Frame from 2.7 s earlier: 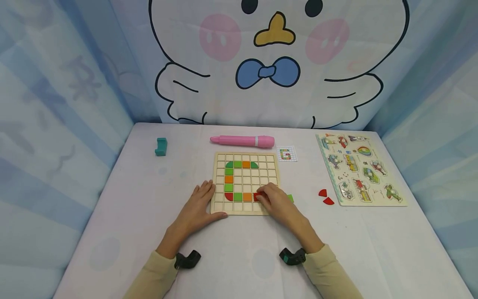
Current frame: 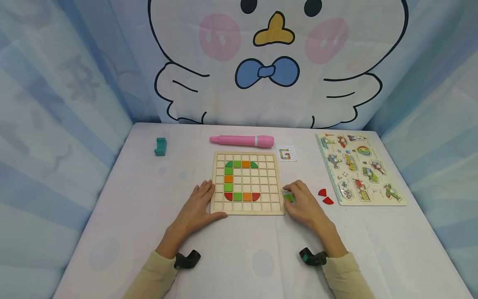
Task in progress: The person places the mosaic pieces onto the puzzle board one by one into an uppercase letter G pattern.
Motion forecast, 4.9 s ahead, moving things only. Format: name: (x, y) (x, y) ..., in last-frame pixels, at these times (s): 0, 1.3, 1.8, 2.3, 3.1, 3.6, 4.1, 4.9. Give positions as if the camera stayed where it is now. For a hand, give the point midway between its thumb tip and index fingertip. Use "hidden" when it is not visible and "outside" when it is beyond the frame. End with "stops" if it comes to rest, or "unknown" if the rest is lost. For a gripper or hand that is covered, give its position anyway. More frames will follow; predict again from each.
light green square mosaic piece: (288, 198) (288, 192) (285, 187) (277, 184) (265, 182) (258, 186) stops
right hand: (286, 194) (287, 193) (284, 188) (277, 185) (265, 182) (259, 185) stops

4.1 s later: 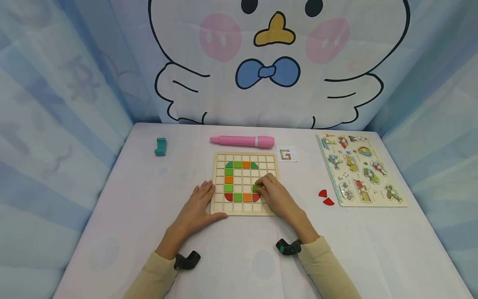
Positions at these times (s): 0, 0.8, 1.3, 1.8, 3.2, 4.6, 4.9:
right hand: (258, 187) (257, 187) (257, 186) (263, 183) (298, 183) (321, 191) (320, 192)

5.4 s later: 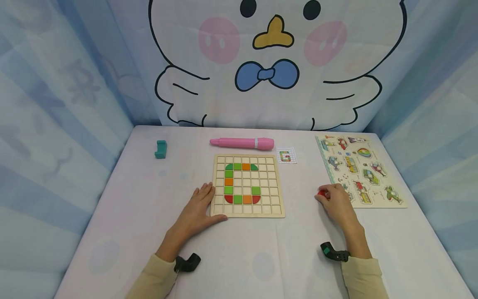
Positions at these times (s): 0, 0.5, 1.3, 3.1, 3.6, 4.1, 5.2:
red quarter-circle mosaic piece: (321, 193) (320, 190) (305, 179) (263, 171) (255, 176) (247, 182) (247, 182)
right hand: (318, 193) (316, 191) (303, 178) (262, 171) (254, 175) (250, 179) (250, 178)

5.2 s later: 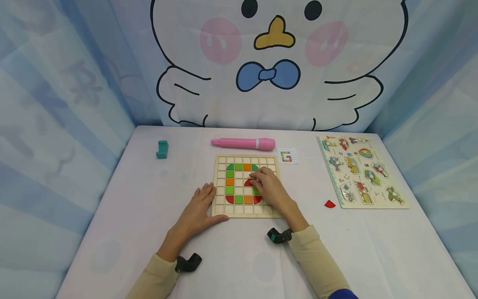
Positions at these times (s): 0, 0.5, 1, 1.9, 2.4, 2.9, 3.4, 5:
red quarter-circle mosaic piece: (330, 204) (330, 204) (330, 204) (330, 204) (330, 204) (330, 204) (331, 204) (314, 189)
right hand: (251, 179) (257, 177) (268, 177) (294, 180) (311, 188) (320, 195) (324, 200) (311, 188)

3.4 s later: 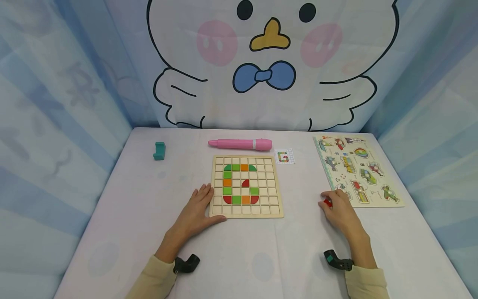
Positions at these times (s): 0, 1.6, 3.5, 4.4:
red quarter-circle mosaic piece: (328, 203) (311, 188) (261, 178) hidden
right hand: (321, 199) (308, 187) (261, 180) unknown

